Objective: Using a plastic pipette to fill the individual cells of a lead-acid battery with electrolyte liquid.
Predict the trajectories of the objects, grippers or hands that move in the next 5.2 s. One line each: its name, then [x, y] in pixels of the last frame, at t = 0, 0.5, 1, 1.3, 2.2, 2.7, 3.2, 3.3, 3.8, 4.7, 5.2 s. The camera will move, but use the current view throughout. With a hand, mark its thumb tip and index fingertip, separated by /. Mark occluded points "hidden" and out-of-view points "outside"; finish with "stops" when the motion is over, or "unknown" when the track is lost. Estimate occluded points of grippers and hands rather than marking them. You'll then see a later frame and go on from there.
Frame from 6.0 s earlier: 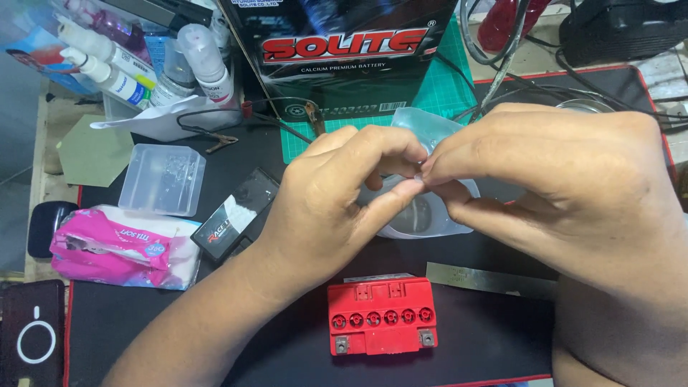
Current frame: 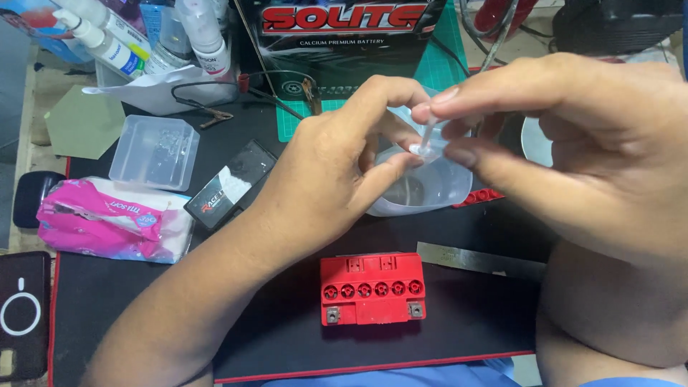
clear plastic syringe-style pipette: [423, 148] [449, 158] [511, 236] [504, 292] [400, 330] [391, 323] [390, 314] stops
left hand: [418, 158]/[427, 110] [447, 166]/[441, 124] [481, 287]/[476, 234] [471, 350]/[501, 316] [392, 326]/[393, 316] [384, 317]/[379, 302] [377, 304]/[394, 298] stops

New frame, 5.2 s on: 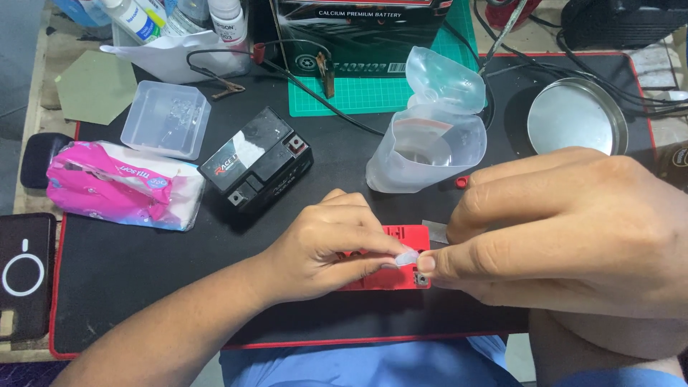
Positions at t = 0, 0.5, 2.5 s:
clear plastic syringe-style pipette: [406, 258] [402, 258] [543, 144]
left hand: [392, 262]/[407, 253] [392, 260]/[404, 251] [523, 160]/[556, 134]
right hand: [444, 276]/[419, 271] [447, 279]/[421, 270] [564, 152]/[614, 122]

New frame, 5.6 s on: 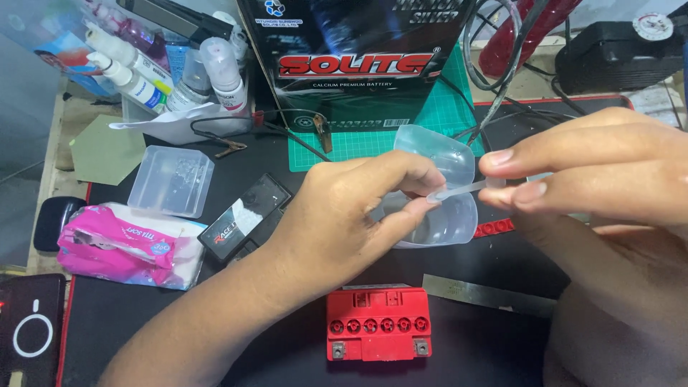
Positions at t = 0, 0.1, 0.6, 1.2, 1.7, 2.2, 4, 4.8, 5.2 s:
clear plastic syringe-style pipette: [443, 195] [444, 194] [446, 195] [446, 197] [446, 195] [446, 195] hidden [385, 361] [374, 369]
left hand: [433, 202]/[432, 189] [434, 203]/[433, 190] [436, 207]/[437, 188] [439, 213]/[438, 189] [443, 227]/[446, 144] [445, 227]/[446, 144] [355, 207]/[319, 244] [339, 220]/[336, 241] [348, 234]/[336, 250]
right hand: [499, 208]/[523, 199] [498, 200]/[520, 190] [503, 201]/[523, 181] [487, 178]/[498, 149] [485, 176]/[501, 153] [481, 175]/[496, 152] unknown

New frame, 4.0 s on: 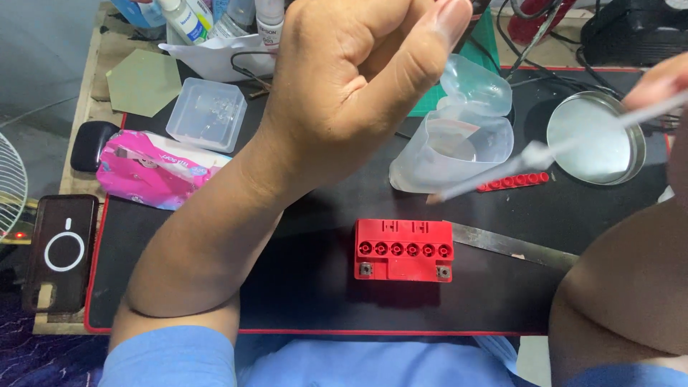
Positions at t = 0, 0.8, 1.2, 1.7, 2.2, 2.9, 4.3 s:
clear plastic syringe-style pipette: hidden [431, 227] [422, 230] [420, 237] [418, 245] [413, 240] [414, 239]
left hand: [455, 10]/[398, 84] [442, 18]/[410, 87] [451, 25]/[411, 93] [453, 183]/[384, 201] [377, 250]/[396, 243] [393, 248]/[403, 241] [368, 244]/[405, 227]

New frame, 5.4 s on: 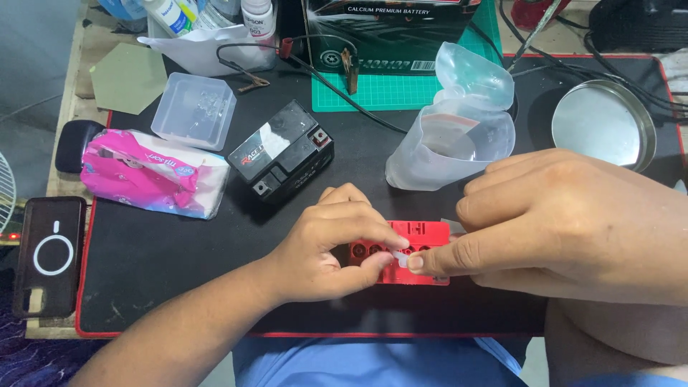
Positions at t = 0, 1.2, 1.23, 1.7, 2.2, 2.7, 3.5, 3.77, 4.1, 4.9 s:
clear plastic syringe-style pipette: [402, 259] [590, 94] [586, 91] [512, 74] [485, 82] [482, 90] [490, 88] stops
left hand: [388, 253]/[401, 248] [586, 134]/[614, 96] [586, 125]/[612, 80] [505, 89]/[513, 39] [478, 96]/[502, 40] [477, 103]/[492, 65] [483, 109]/[487, 81] [482, 110]/[484, 82] stops
right hand: [457, 267]/[415, 263] [621, 119]/[651, 113] [627, 105]/[664, 96] [511, 76]/[535, 53] [494, 79]/[497, 77] [490, 94]/[496, 91] [515, 67]/[547, 67] [532, 68]/[587, 55] [528, 63]/[587, 47] [525, 61]/[586, 53]

